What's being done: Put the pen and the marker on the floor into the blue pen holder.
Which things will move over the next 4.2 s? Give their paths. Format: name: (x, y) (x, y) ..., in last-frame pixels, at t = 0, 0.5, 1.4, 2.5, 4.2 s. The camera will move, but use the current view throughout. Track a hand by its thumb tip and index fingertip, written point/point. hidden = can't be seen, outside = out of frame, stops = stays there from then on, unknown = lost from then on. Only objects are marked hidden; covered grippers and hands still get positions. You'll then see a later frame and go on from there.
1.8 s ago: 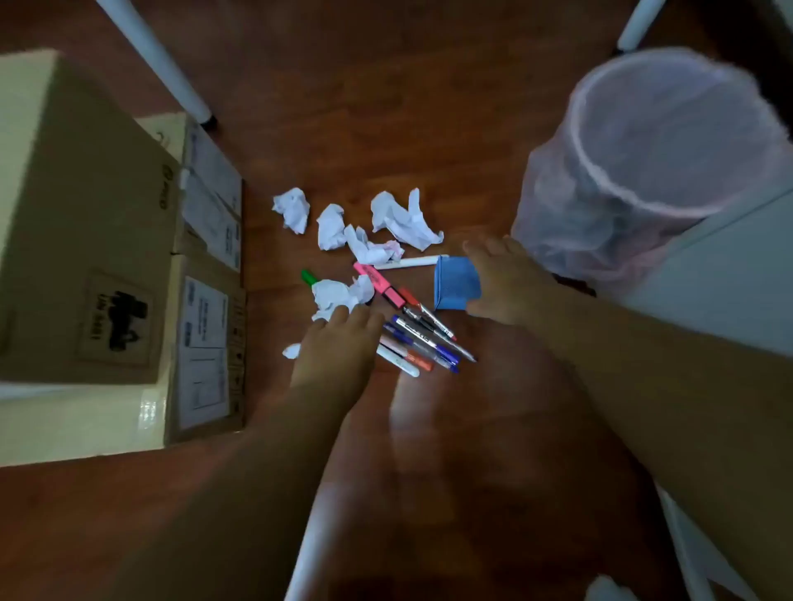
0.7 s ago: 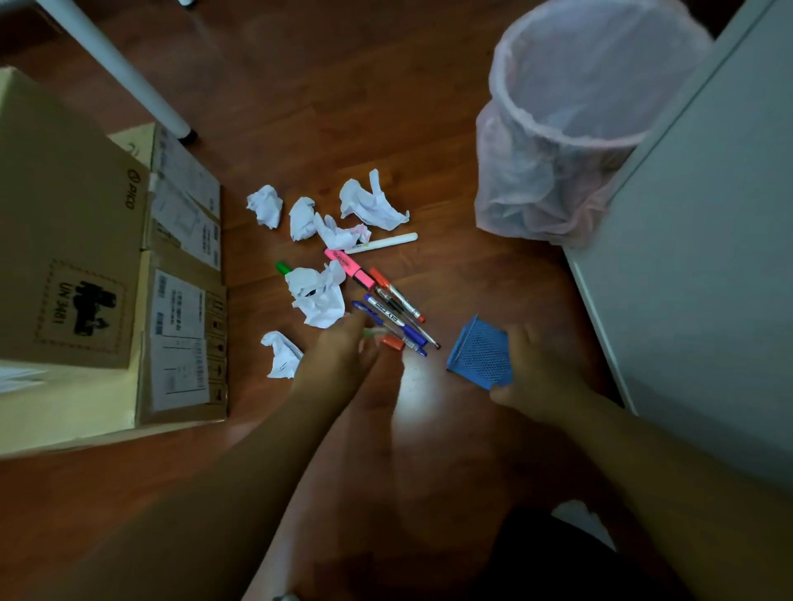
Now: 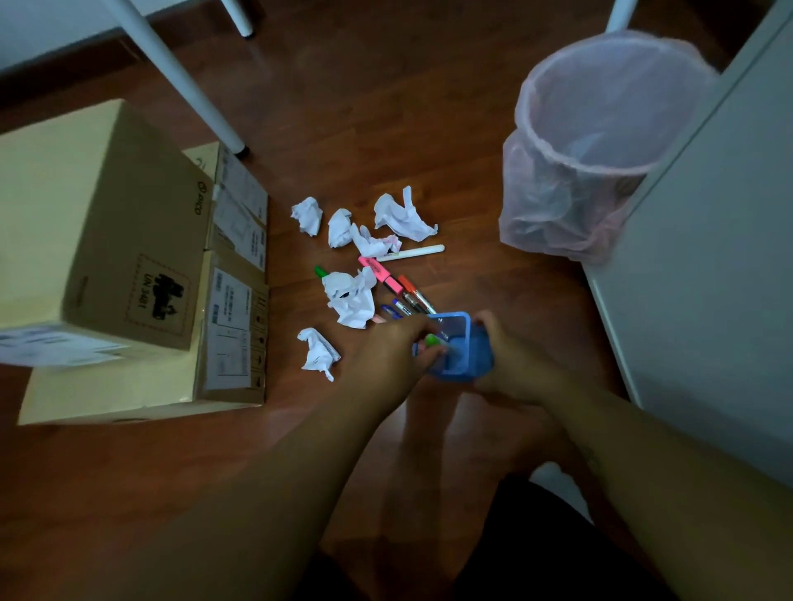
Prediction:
blue mesh pen holder: (456, 347) (392, 346) (355, 352) stops
white marker with green cap: (432, 342) (372, 355) (347, 371) stops
translucent orange pen: (378, 318) (378, 318) (378, 318) (310, 303) (332, 353)
white marker with red cap: (416, 294) (416, 294) (433, 296) (364, 305) (361, 335)
black pen: (410, 301) (410, 301) (410, 301) hidden (448, 295)
left hand: (444, 348)/(439, 333) (387, 384)/(380, 317) (368, 300)/(369, 302) (310, 310)/(314, 300) (344, 352)/(337, 344)
right hand: (466, 391)/(465, 322) (406, 386)/(397, 322) (441, 323)/(449, 317) (391, 309)/(388, 306) (478, 325)/(484, 317)

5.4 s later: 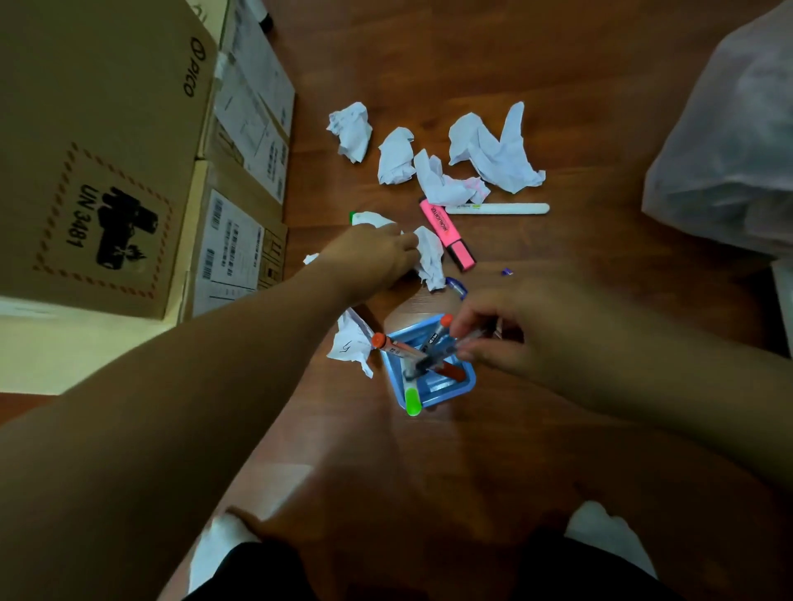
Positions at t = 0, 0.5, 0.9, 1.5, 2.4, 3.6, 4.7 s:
black marker with green cap: hidden (350, 208) (329, 281) (406, 354) (448, 347) stops
white marker with blue cap: (507, 273) (507, 273) (539, 302) (529, 280) (494, 285) (433, 384) (433, 384)
pink highlighter: (447, 234) (447, 234) (447, 234) (447, 234) (447, 234) (444, 220) (393, 371)
blue ballpoint pen: (456, 288) (456, 288) (456, 288) (456, 288) (456, 288) (456, 288) (494, 272)
left hand: (393, 264)/(411, 249) (348, 197)/(350, 180) (315, 283)/(319, 263) (397, 360)/(402, 345) (446, 246)/(455, 231) (443, 231)/(451, 207) (396, 390)/(385, 366)
right hand: (449, 348)/(443, 338) (510, 259)/(508, 259) (553, 311)/(562, 298) (537, 308)/(540, 305) (532, 307)/(526, 293) (531, 292)/(529, 288) (530, 289)/(525, 293)

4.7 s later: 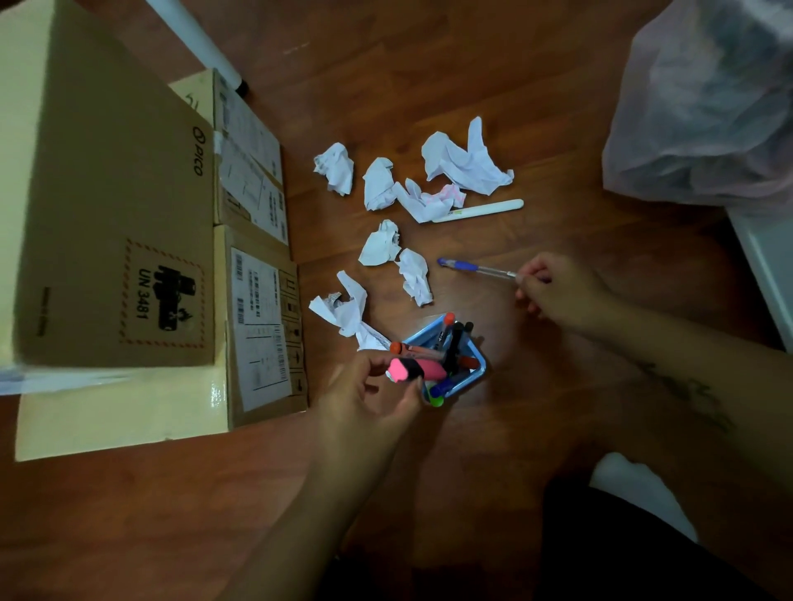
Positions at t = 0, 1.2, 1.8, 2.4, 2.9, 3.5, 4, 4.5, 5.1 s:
blue mesh pen holder: (449, 359) (449, 359) (449, 359) (449, 359) (449, 359) (449, 359) (448, 350) (437, 351) (459, 326)
white marker with green cap: (432, 398) (432, 398) (432, 398) (432, 398) (432, 398) (432, 398) (431, 382) (421, 367) (446, 335)
translucent orange pen: (419, 352) (419, 352) (419, 352) (419, 352) (419, 352) hidden hidden (415, 332) (462, 323)
white marker with red cap: (445, 330) (445, 330) (445, 330) (445, 330) (445, 330) (445, 330) (445, 316) (454, 318) (474, 291)
black marker with green cap: (452, 348) (452, 348) (452, 348) (452, 348) (452, 348) (452, 348) (459, 330) (454, 332) (477, 308)
white marker with blue cap: (442, 385) (442, 385) (442, 385) (442, 385) (442, 385) (442, 385) (469, 353) (468, 359) (494, 334)
pink highlighter: (415, 369) (451, 357) (451, 357) (451, 357) (451, 357) (451, 357) (448, 361) (444, 363) (465, 336)
blue ballpoint pen: (483, 269) (491, 260) (481, 326) (477, 299) (453, 316) (427, 334) hidden hidden (481, 299)
white marker with yellow-green cap: (480, 211) (480, 211) (498, 210) (464, 178) (358, 296) (420, 360) (434, 346) (437, 339) (465, 307)
left hand: (420, 384)/(407, 366) (434, 216)/(431, 207) (486, 204)/(484, 196) (461, 196)/(453, 189) (365, 296)/(347, 290) (421, 367)/(420, 363) (427, 343)/(420, 332) (457, 396)/(415, 317) (475, 359)/(456, 300)
right hand: (520, 276)/(516, 280) (556, 248)/(546, 249) (488, 315)/(486, 311) (478, 291)/(473, 289) (432, 322)/(432, 323) (491, 339)/(458, 294) (456, 390)/(437, 314) (457, 381)/(442, 318) (470, 358)/(459, 281)

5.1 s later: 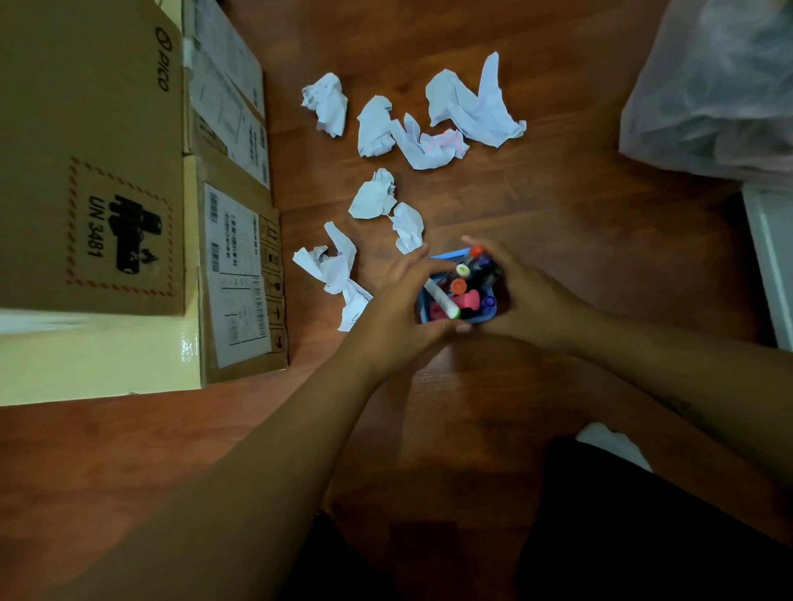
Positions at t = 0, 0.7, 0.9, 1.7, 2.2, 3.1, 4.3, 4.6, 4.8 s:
blue mesh pen holder: (458, 290) (444, 305) (436, 284) (473, 295) (484, 315) (492, 305) (494, 295) (500, 228) outside
white marker with green cap: (441, 299) (436, 321) (435, 314) hidden hidden hidden (493, 320) (544, 268) (617, 56)
translucent orange pen: (458, 288) (419, 310) (444, 312) hidden hidden hidden (497, 313) (559, 252) (613, 41)
white marker with red cap: (475, 254) hidden hidden hidden hidden hidden (503, 324) (513, 269) (544, 91)
black pen: hidden hidden hidden hidden hidden hidden hidden (542, 213) outside
black marker with green cap: (478, 271) hidden hidden hidden hidden hidden hidden (519, 193) outside
white marker with blue cap: (488, 301) hidden hidden hidden hidden hidden hidden (546, 190) outside
pink highlighter: (463, 301) (452, 313) (463, 313) hidden hidden hidden hidden (522, 223) outside
blue ballpoint pen: (483, 263) hidden hidden hidden hidden hidden hidden (536, 186) outside
white marker with yellow-green cap: (463, 270) (436, 296) (447, 296) (491, 295) (486, 327) (488, 307) (496, 301) (505, 247) (516, 51)
left hand: (470, 326)/(455, 262) (460, 321)/(445, 281) (457, 333)/(444, 278) (494, 341)/(467, 277) (497, 338)/(500, 268) (498, 337)/(491, 261) (499, 333)/(487, 260) (506, 278)/(480, 191) (537, 142)/outside
right hand: (463, 325)/(458, 242) (438, 338)/(413, 272) (446, 318)/(445, 306) (488, 326)/(491, 314) (506, 322)/(499, 319) (512, 334)/(510, 328) (516, 300)/(502, 275) (583, 153)/(559, 154) (646, 120)/(603, 95)

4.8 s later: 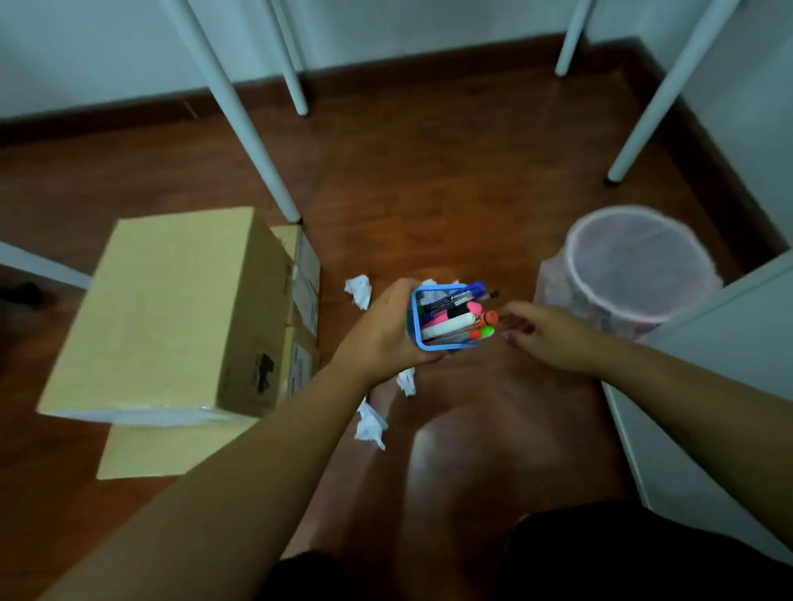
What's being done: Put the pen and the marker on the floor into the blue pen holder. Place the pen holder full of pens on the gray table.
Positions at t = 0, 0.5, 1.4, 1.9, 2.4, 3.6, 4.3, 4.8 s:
blue mesh pen holder: (442, 317) (491, 120) hidden hidden hidden hidden outside outside
white marker with green cap: (477, 333) outside hidden hidden hidden hidden hidden hidden
translucent orange pen: (482, 320) hidden hidden hidden hidden hidden hidden outside
white marker with red cap: (458, 337) outside hidden hidden hidden hidden hidden outside
black pen: (471, 301) outside hidden hidden hidden hidden hidden hidden
black marker with green cap: (444, 304) outside hidden hidden hidden hidden outside outside
white marker with blue cap: (461, 296) (527, 173) hidden hidden hidden hidden hidden outside
pink highlighter: (456, 312) (527, 215) hidden hidden hidden hidden outside outside
blue ballpoint pen: (461, 291) outside hidden hidden hidden hidden hidden outside
white marker with yellow-green cap: (449, 326) outside hidden hidden hidden hidden outside outside
left hand: (458, 351)/(431, 296) (584, 137)/(421, 47) unknown
right hand: (509, 333)/(493, 319) (448, 254)/(505, 82) unknown

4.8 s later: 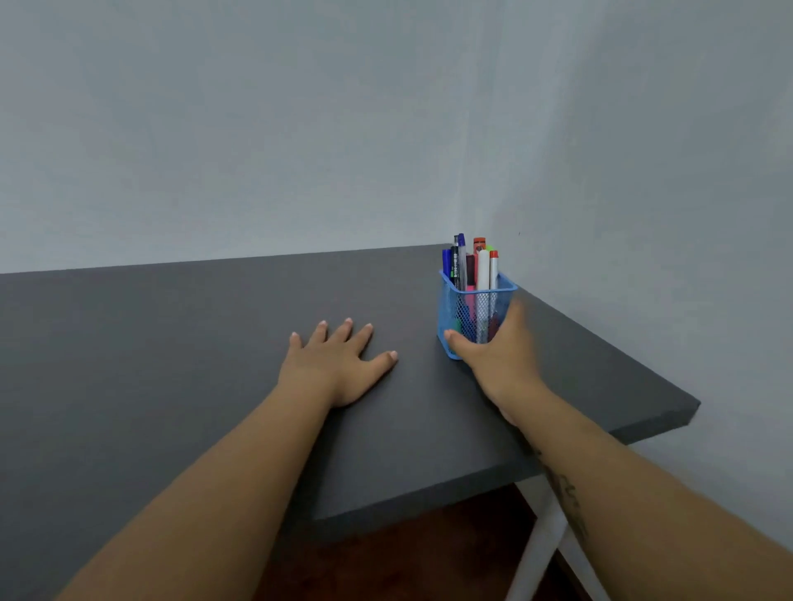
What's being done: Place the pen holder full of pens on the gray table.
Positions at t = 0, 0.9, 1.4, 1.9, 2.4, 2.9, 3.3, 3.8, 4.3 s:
blue mesh pen holder: (475, 315) (453, 248) (449, 239) stops
translucent orange pen: (478, 248) (454, 206) (450, 202) (449, 198) stops
white marker with red cap: (493, 275) (463, 222) (458, 216) stops
black marker with green cap: (455, 269) (440, 219) (437, 212) stops
white marker with blue cap: (447, 265) (436, 218) (434, 212) stops
pink highlighter: (470, 285) (450, 228) (445, 221) stops
blue ballpoint pen: (462, 259) (443, 212) (440, 206) stops
white marker with yellow-green cap: (483, 280) (457, 225) (452, 219) stops
left hand: (394, 351)/(371, 321) (397, 275)/(376, 264) (393, 272)/(374, 261) (393, 270)/(372, 258) (392, 271)/(373, 260) (394, 272)/(374, 261) (394, 272)/(374, 263) (393, 275)/(373, 266) (391, 290)/(375, 280)
right hand: (447, 329)/(488, 296) (436, 261)/(471, 254) (434, 251)/(464, 248) (435, 246)/(464, 241) (436, 246)/(464, 249) (435, 258)/(453, 258) (429, 276)/(440, 266) (417, 326)/(442, 303) (425, 332)/(446, 311)

